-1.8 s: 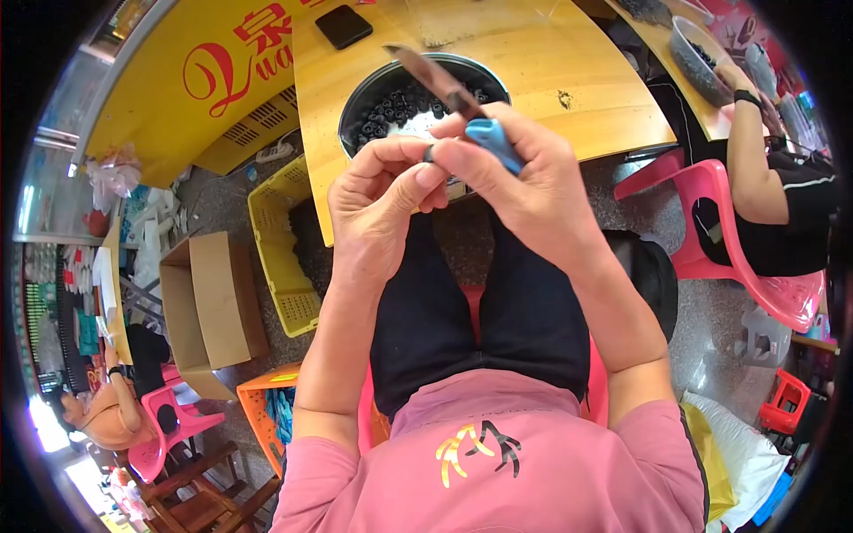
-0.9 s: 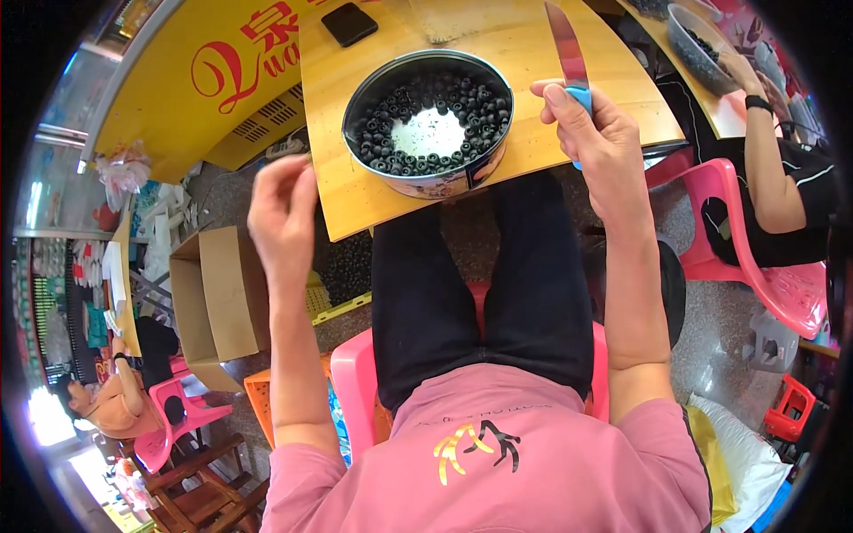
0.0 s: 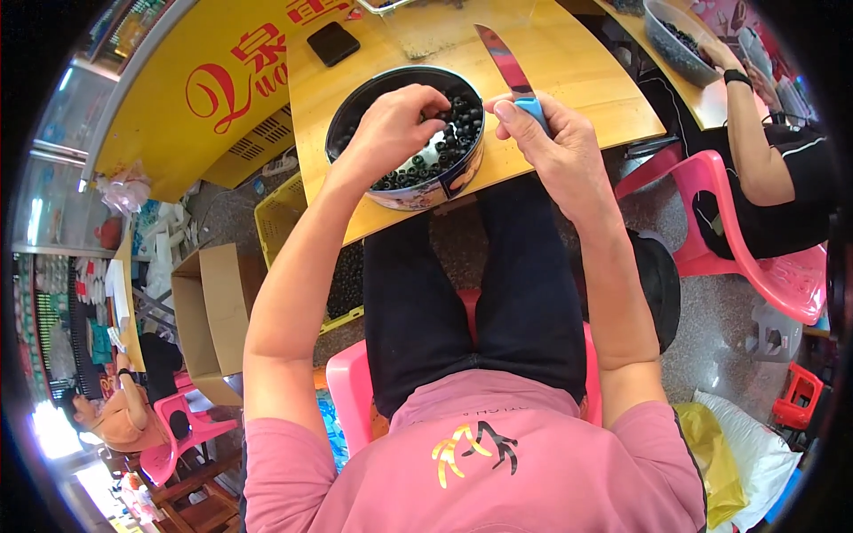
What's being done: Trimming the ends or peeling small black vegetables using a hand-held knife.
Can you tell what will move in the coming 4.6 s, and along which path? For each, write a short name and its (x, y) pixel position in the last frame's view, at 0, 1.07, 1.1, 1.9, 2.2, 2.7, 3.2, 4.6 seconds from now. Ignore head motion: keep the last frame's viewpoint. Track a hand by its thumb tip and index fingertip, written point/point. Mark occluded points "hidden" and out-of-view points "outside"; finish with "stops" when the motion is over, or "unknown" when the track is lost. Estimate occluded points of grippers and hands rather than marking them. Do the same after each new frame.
knife with blue handle: (520, 88) (456, 119) (452, 126) (421, 166) (431, 158) (417, 126) (524, 85) (484, 120)
small round black vegetable: hidden (429, 157) (428, 159) (412, 160) (413, 181) (401, 173) hidden hidden
left hand: (437, 124)/(442, 108) (423, 169)/(425, 155) (420, 170)/(422, 155) (403, 178)/(406, 152) (406, 200)/(401, 175) (402, 185)/(398, 161) (278, 221)/(265, 207) (446, 171)/(436, 150)
right hand: (504, 109)/(491, 107) (456, 143)/(460, 138) (460, 144)/(463, 136) (453, 173)/(442, 153) (465, 160)/(459, 153) (402, 155)/(399, 157) (504, 100)/(489, 103) (451, 138)/(448, 147)

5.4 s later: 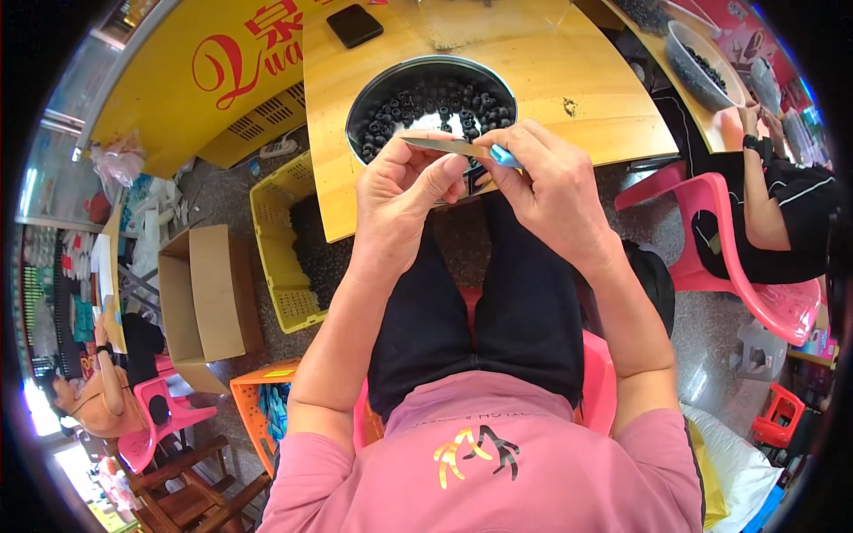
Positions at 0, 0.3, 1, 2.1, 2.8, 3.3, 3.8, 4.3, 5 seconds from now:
knife with blue handle: (467, 149) (460, 153) (488, 121) (549, 103) (513, 124) (503, 125) (454, 149) (477, 111) (498, 102)
small round black vegetable: (458, 147) (456, 146) (448, 173) hidden hidden hidden hidden hidden hidden
small round black vegetable: hidden hidden hidden (447, 120) (464, 147) (452, 152) (445, 144) (452, 162) (404, 161)
left hand: (455, 159)/(455, 140) (450, 161)/(448, 143) (442, 185)/(443, 160) (441, 130)/(444, 116) (460, 161)/(466, 137) (446, 165)/(452, 143) (441, 156)/(448, 143) (447, 167)/(448, 152) (400, 176)/(401, 157)
right hand: (495, 158)/(491, 140) (493, 156)/(485, 138) (472, 143)/(450, 151) (530, 116)/(516, 122) (480, 142)/(472, 144) (478, 141)/(465, 151) (479, 161)/(478, 141) (491, 138)/(495, 118) (480, 129)/(461, 127)

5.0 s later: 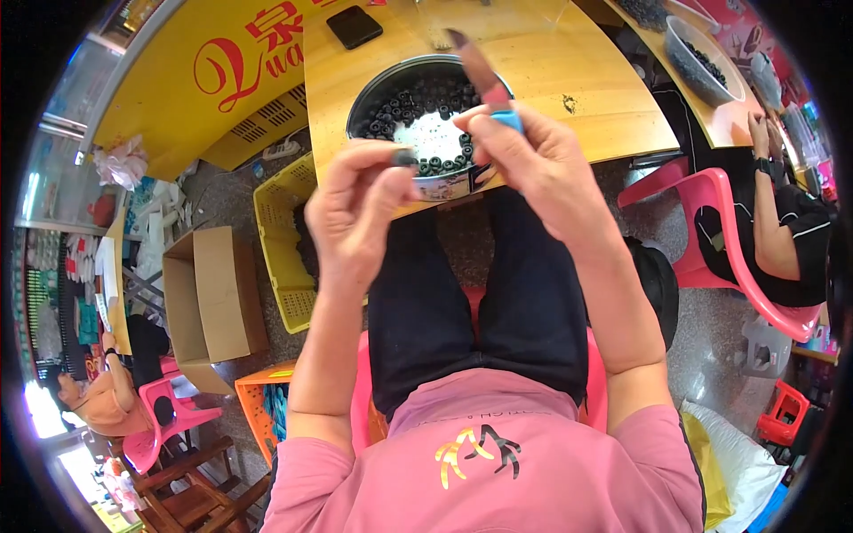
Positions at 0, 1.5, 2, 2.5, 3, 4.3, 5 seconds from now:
knife with blue handle: (496, 99) (537, 97) (538, 98) (538, 97) (516, 115) (508, 118) (453, 142)
small round black vegetable: hidden hidden hidden hidden (474, 137) (461, 145) (447, 139)
left hand: (400, 173)/(401, 154) (450, 130)/(453, 117) (459, 133)/(458, 116) (466, 116)/(470, 100) (481, 147)/(473, 127) (463, 162)/(455, 139) (446, 153)/(444, 134)
right hand: (479, 125)/(460, 124) (523, 113)/(506, 111) (522, 113)/(504, 111) (522, 113)/(508, 111) (492, 128)/(479, 131) (482, 127)/(475, 141) (482, 153)/(475, 130)

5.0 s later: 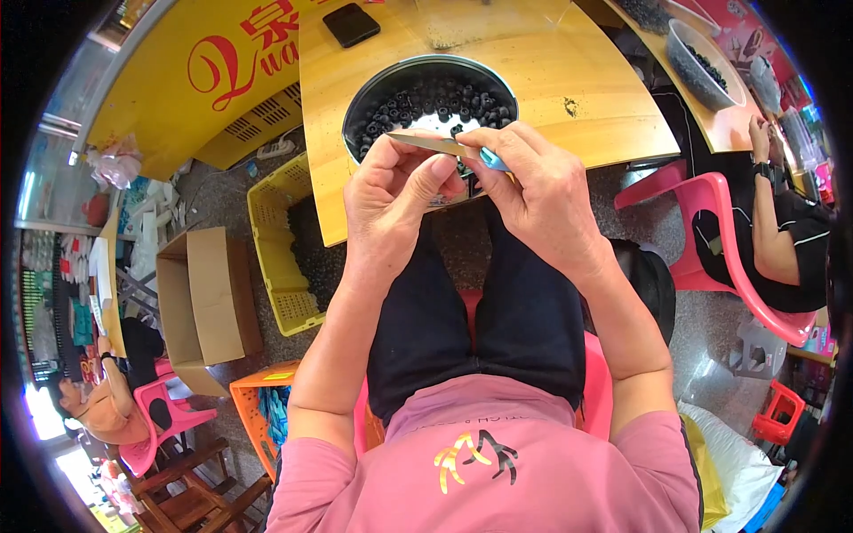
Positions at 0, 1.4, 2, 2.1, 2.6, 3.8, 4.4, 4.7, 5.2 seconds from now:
knife with blue handle: (453, 148) (570, 103) (537, 108) (532, 110) (508, 122) (458, 152) (473, 122) (493, 127) (437, 158)
small round black vegetable: hidden hidden (465, 103) (463, 100) (463, 136) (445, 145) (437, 151) (442, 157) (430, 154)
left hand: (446, 160)/(444, 140) (310, 178)/(299, 159) (471, 124)/(479, 104) (470, 118)/(476, 97) (464, 151)/(443, 123) (444, 161)/(449, 141) (434, 167)/(438, 142) (441, 174)/(442, 147) (429, 170)/(431, 154)
right hand: (483, 159)/(476, 136) (549, 112)/(530, 111) (524, 122)/(505, 121) (517, 125)/(498, 125) (490, 128)/(471, 154) (483, 165)/(484, 142) (458, 152)/(459, 153) (467, 146)/(453, 148) (466, 176)/(470, 159)

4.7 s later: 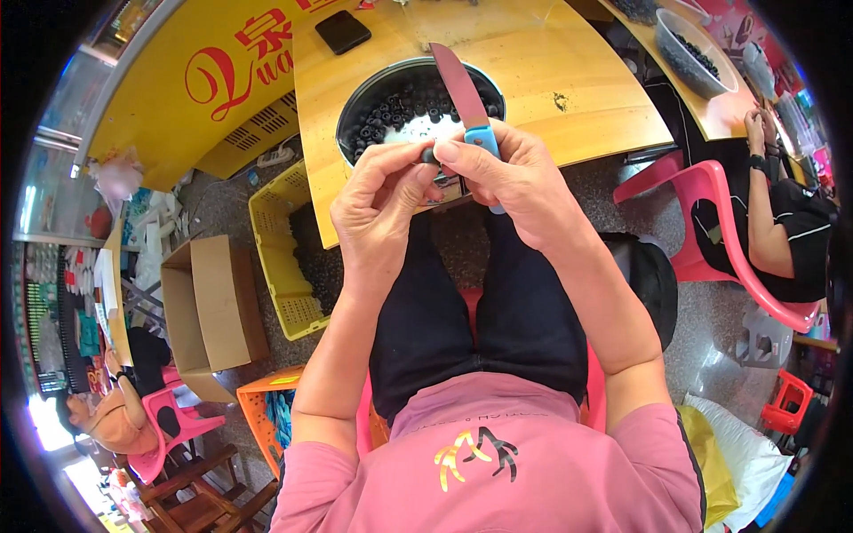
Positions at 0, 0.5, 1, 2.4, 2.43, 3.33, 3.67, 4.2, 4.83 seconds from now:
knife with blue handle: (476, 124) (424, 158) (431, 146) (547, 84) (548, 85) (497, 119) (480, 124) (482, 121) (449, 154)
left hand: (429, 173)/(430, 146) (417, 169)/(419, 154) (422, 179)/(425, 162) (434, 119)/(433, 103) (435, 119)/(436, 104) (453, 163)/(452, 141) (463, 169)/(444, 149) (457, 171)/(456, 151) (437, 159)/(439, 147)
right hand: (450, 144)/(439, 147) (454, 173)/(457, 157) (467, 155)/(460, 136) (536, 101)/(522, 103) (536, 101)/(522, 104) (476, 136)/(462, 139) (466, 142)/(454, 145) (466, 135)/(460, 146) (474, 164)/(470, 148)

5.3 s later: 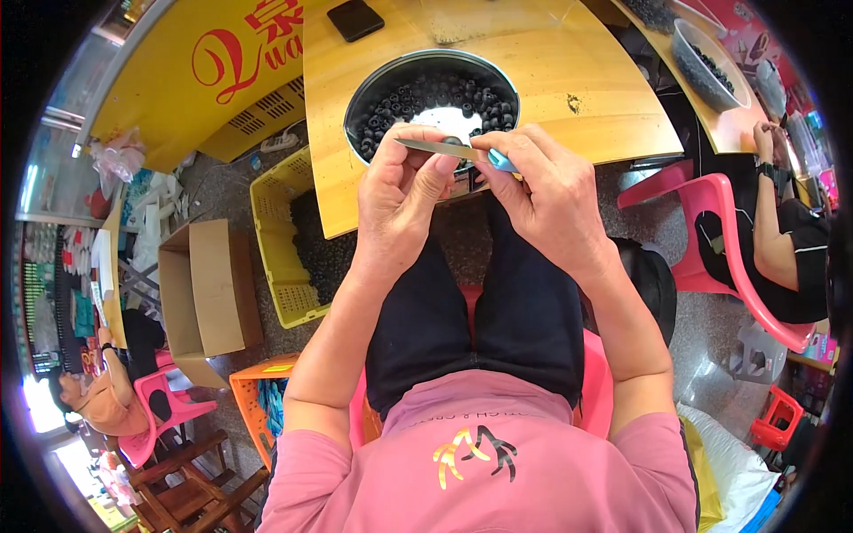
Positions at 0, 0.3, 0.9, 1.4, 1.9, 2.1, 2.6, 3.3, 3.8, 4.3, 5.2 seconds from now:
knife with blue handle: (462, 152) (458, 150) (471, 126) (509, 122) (569, 99) (577, 98) (524, 106) (495, 122) (494, 120) (458, 150) (462, 121)
small round black vegetable: (450, 143) (448, 144) (378, 169) (326, 192) hidden hidden hidden hidden hidden hidden hidden
small round black vegetable: hidden hidden hidden hidden hidden hidden (475, 130) (455, 148) (449, 153) (451, 154) hidden
left hand: (451, 158)/(447, 142) (446, 158)/(445, 142) (449, 173)/(443, 152) (334, 204)/(322, 187) (432, 129)/(437, 119) (460, 112)/(465, 100) (482, 134)/(475, 111) (461, 163)/(457, 149) (449, 168)/(450, 153) (447, 165)/(451, 147) (433, 171)/(438, 154)
right hand: (490, 161)/(489, 141) (489, 159)/(485, 139) (457, 155)/(450, 168) (494, 142)/(481, 155) (550, 112)/(532, 119) (557, 111)/(539, 115) (504, 122)/(491, 128) (472, 133)/(452, 132) (475, 145)/(459, 139) (484, 164)/(485, 144) (443, 158)/(435, 145)

